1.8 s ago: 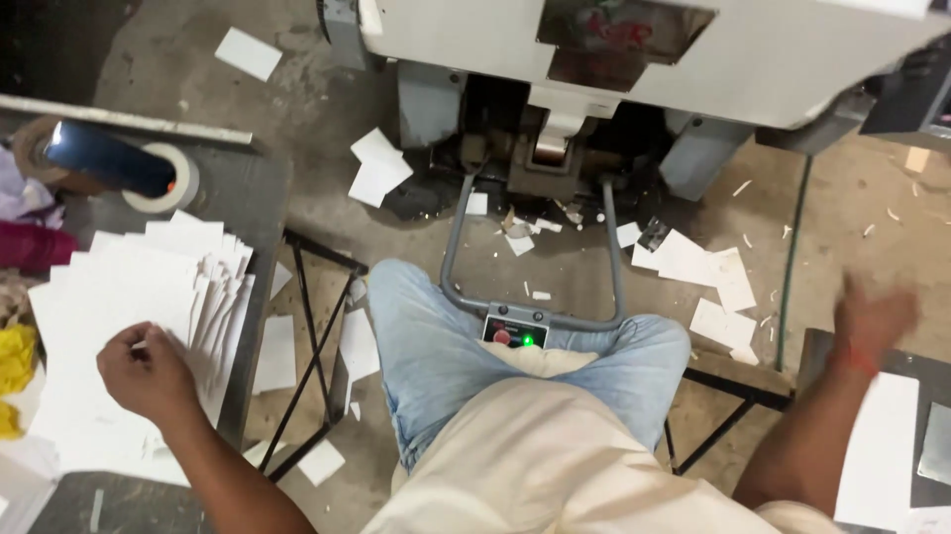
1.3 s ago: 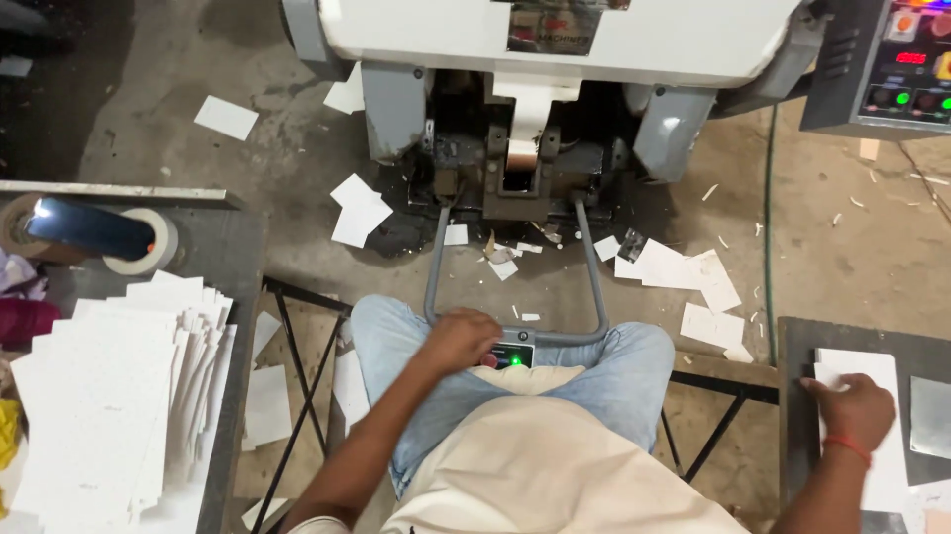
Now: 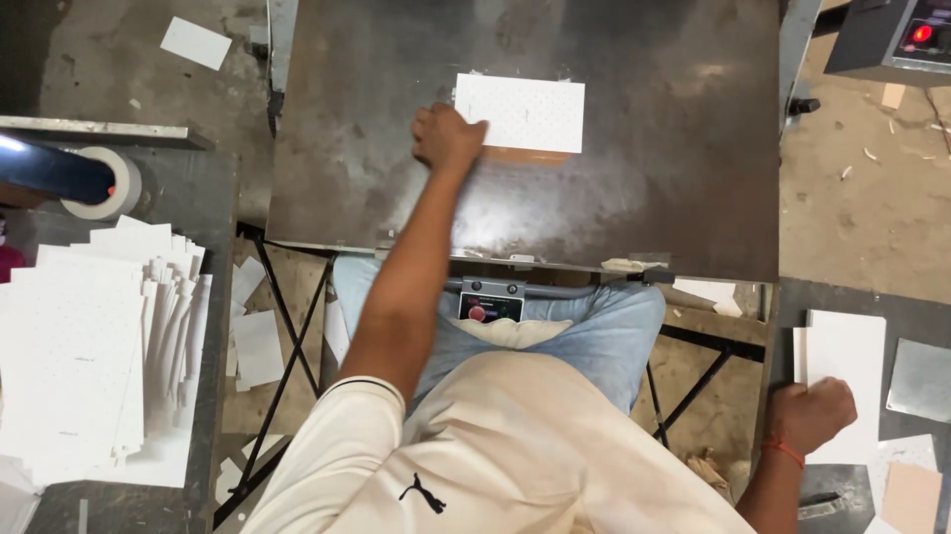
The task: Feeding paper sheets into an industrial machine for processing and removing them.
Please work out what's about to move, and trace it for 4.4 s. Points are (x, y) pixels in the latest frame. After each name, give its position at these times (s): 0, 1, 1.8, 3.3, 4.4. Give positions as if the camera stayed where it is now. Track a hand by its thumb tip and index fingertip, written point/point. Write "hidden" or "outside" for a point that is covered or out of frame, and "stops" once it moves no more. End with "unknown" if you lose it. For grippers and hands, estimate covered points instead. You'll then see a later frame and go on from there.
white paper sheet: (520, 114) (48, 351) (70, 372) stops
white paper sheet: (844, 383) (510, 105) (508, 101) hidden (512, 90)
left hand: (479, 125)/(440, 112) (69, 417)/(39, 438) (53, 374)/(67, 375) (104, 383)/(79, 389) (438, 81)/(435, 82)
right hand: (810, 391)/(814, 396) (508, 140)/(494, 127) (503, 135)/(519, 110) (810, 375)/(822, 386) (790, 388)/(823, 392)

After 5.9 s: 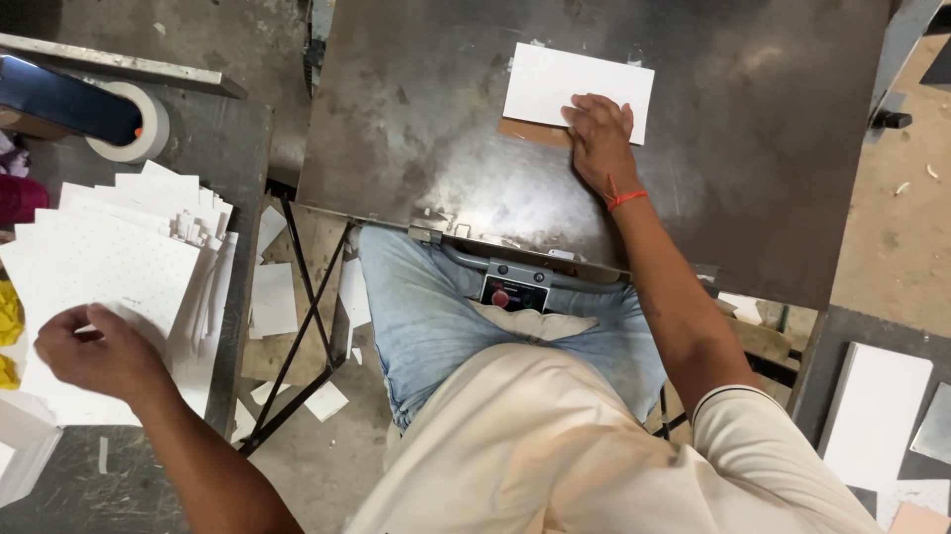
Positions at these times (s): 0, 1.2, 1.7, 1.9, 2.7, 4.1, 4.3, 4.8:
white paper sheet: (107, 311) (101, 328) (98, 353) (98, 353) (98, 353) hidden hidden hidden
white paper sheet: (576, 93) hidden hidden hidden hidden (146, 228) (108, 304) (111, 295)
white paper sheet: (877, 415) (877, 415) (877, 415) (877, 415) (898, 443) (595, 119) (576, 91) (577, 88)
left hand: (102, 328)/(92, 323) (115, 323)/(114, 322) (122, 325)/(108, 327) (233, 275)/(219, 273) (536, 242)/(538, 240) (136, 283)/(114, 297) (100, 375)/(64, 395) (110, 323)/(102, 325)

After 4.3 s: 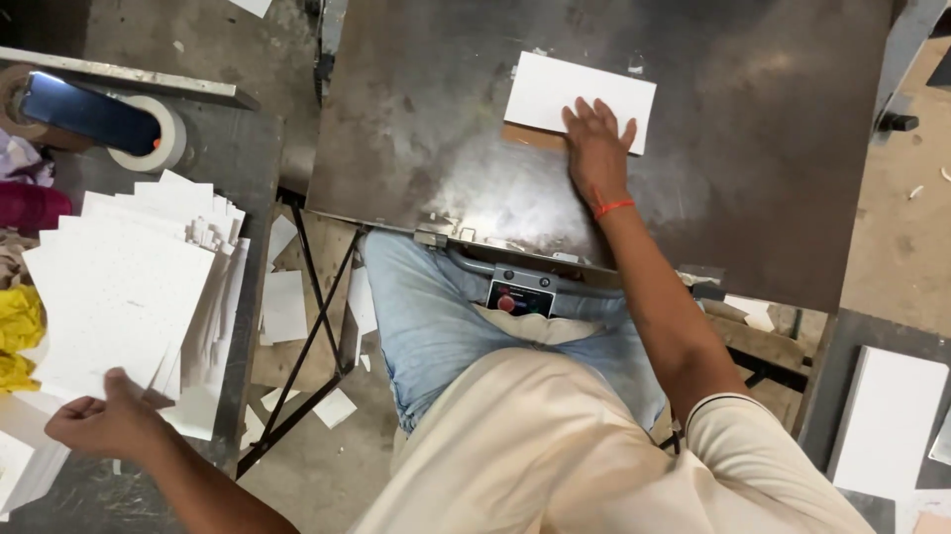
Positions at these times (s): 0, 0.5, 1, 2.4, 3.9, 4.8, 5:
white paper sheet: (126, 309) (130, 300) (119, 334) (119, 334) (119, 334) hidden hidden
white paper sheet: (580, 102) (581, 100) (581, 100) hidden hidden (133, 307) (129, 318)
white paper sheet: (892, 423) (892, 423) (892, 423) (892, 423) hidden (579, 101) (580, 95)
left hand: (117, 378)/(82, 397) (128, 327)/(120, 330) (125, 324)/(122, 331) (436, 283)/(432, 279) (433, 209)/(433, 204) (125, 334)/(124, 323) (123, 329)/(124, 319)
right hand: (573, 138)/(564, 113) (570, 136)/(568, 114) (567, 139)/(592, 102) (854, 403)/(893, 416) (870, 346)/(872, 331) (578, 143)/(570, 126) (573, 142)/(571, 121)

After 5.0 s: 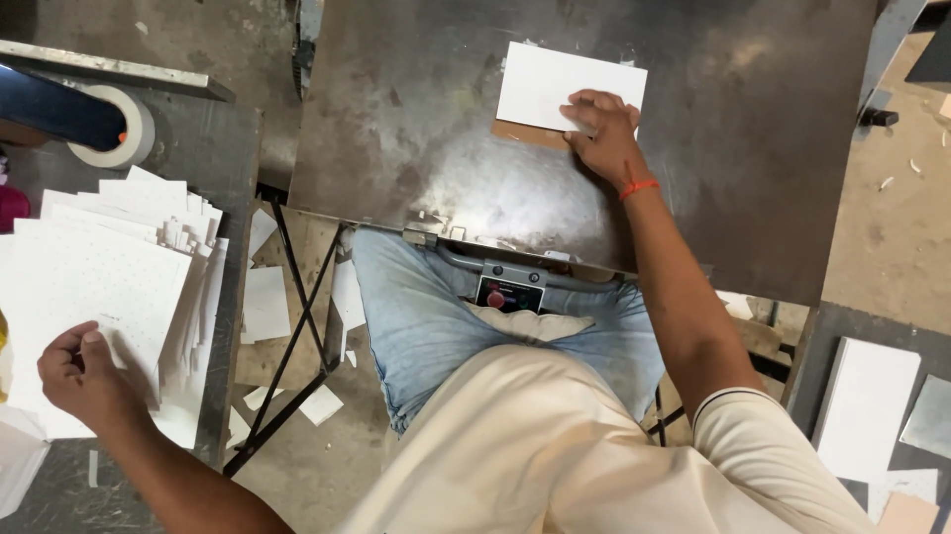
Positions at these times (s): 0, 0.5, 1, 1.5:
white paper sheet: (571, 92) (563, 91) (571, 59) hidden
left hand: (95, 350)/(94, 339) (93, 358)/(92, 347) (117, 358)/(108, 349) (324, 263)/(316, 256)
right hand: (563, 139)/(560, 117) (554, 133)/(570, 106) (563, 111)/(576, 86) (849, 357)/(879, 393)

